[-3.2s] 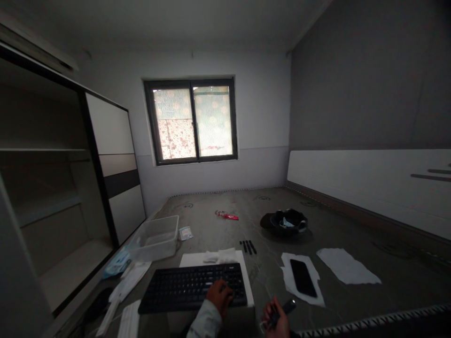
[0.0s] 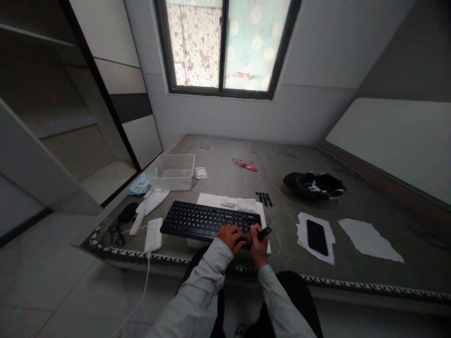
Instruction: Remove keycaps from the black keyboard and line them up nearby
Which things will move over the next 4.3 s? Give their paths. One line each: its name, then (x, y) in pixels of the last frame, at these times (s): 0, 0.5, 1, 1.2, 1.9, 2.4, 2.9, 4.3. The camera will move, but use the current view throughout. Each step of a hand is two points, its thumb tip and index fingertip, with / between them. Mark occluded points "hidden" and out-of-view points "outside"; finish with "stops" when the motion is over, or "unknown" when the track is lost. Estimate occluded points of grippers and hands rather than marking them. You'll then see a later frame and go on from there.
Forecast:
black-handled prying tool: (262, 234) (264, 241) (290, 241) (271, 238) (259, 237) (260, 237) (263, 237) (269, 201)
left hand: (246, 242)/(246, 238) (246, 241)/(246, 235) (246, 241)/(246, 236) (247, 241)/(246, 235) (248, 240)/(247, 236) (247, 234)/(246, 231) (246, 233)/(247, 232) (241, 233)/(246, 232)
right hand: (252, 227)/(252, 237) (253, 232)/(253, 242) (278, 228)/(275, 239) (264, 235)/(263, 238) (257, 238)/(254, 239) (259, 238)/(254, 235) (255, 237)/(254, 235) (265, 203)/(267, 204)

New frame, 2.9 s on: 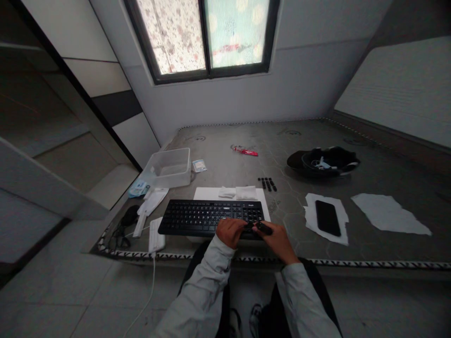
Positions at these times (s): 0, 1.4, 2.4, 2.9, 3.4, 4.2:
black-handled prying tool: (264, 228) (271, 186) (268, 184) (271, 182) (277, 180) (274, 204)
black keycap: (250, 225) hidden (263, 188) stops
right hand: (255, 229)/(254, 227) (267, 189)/(269, 190) (267, 187)/(269, 188) (268, 186)/(271, 187) (271, 182)/(273, 183) (268, 205)/(268, 206)

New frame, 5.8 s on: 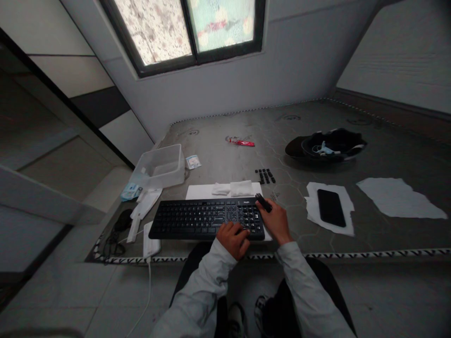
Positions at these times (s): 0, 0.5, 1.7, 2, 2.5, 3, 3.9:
black-handled prying tool: (264, 203) (261, 217) (258, 223) (261, 223) (262, 222) (261, 223) (259, 225)
left hand: (246, 237)/(249, 233) (237, 236)/(241, 235) stops
right hand: (258, 203)/(258, 202) (254, 223)/(261, 203) (252, 228)/(261, 215) (252, 228)/(258, 223) (251, 228)/(257, 225) unknown

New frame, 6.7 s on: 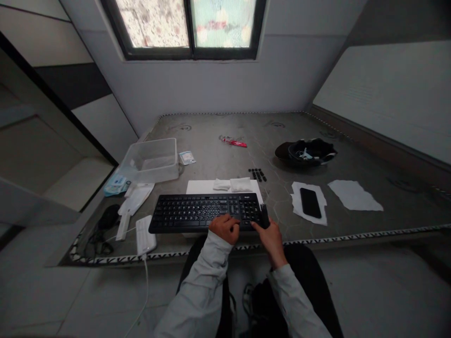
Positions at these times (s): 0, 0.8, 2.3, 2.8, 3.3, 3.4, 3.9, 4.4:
black-handled prying tool: (264, 216) (277, 187) (255, 190) (256, 192) (273, 200) (277, 202) (252, 212) (252, 210)
left hand: (234, 223)/(239, 223) (239, 211)/(240, 204) (241, 212)/(241, 205) (238, 209)/(239, 206) (238, 208)/(239, 207) (238, 207)/(239, 207) (237, 206)/(239, 202) (234, 206)/(239, 204)
right hand: (255, 221)/(257, 218) (272, 183)/(266, 195) (248, 187)/(248, 199) (247, 188)/(246, 201) unknown

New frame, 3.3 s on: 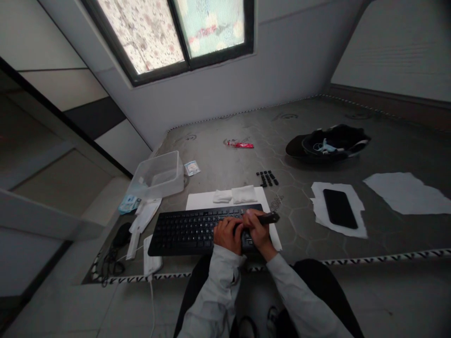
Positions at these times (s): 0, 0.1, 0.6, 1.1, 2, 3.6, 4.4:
black-handled prying tool: (276, 217) (281, 219) (254, 230) (253, 228) (283, 184) (261, 168) (272, 170)
black keycap: hidden hidden (238, 219) (239, 222) (272, 185) hidden hidden

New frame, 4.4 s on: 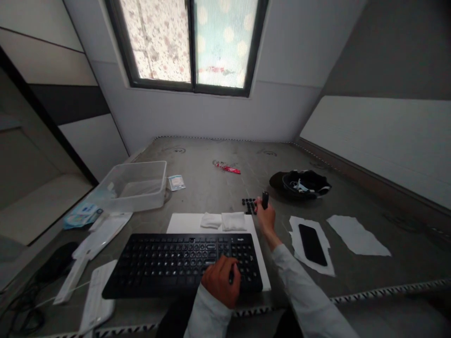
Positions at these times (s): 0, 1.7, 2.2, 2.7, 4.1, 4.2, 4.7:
black-handled prying tool: (265, 201) (255, 246) (258, 258) (274, 272) (242, 260) stops
left hand: (232, 266)/(237, 266) (226, 267)/(233, 260) (232, 264)/(234, 261) (228, 259)/(231, 256) (223, 258)/(225, 250) stops
right hand: (260, 199)/(256, 205) (239, 240)/(239, 252) (244, 248)/(245, 267) (248, 251)/(253, 270) (240, 257)/(229, 251) stops

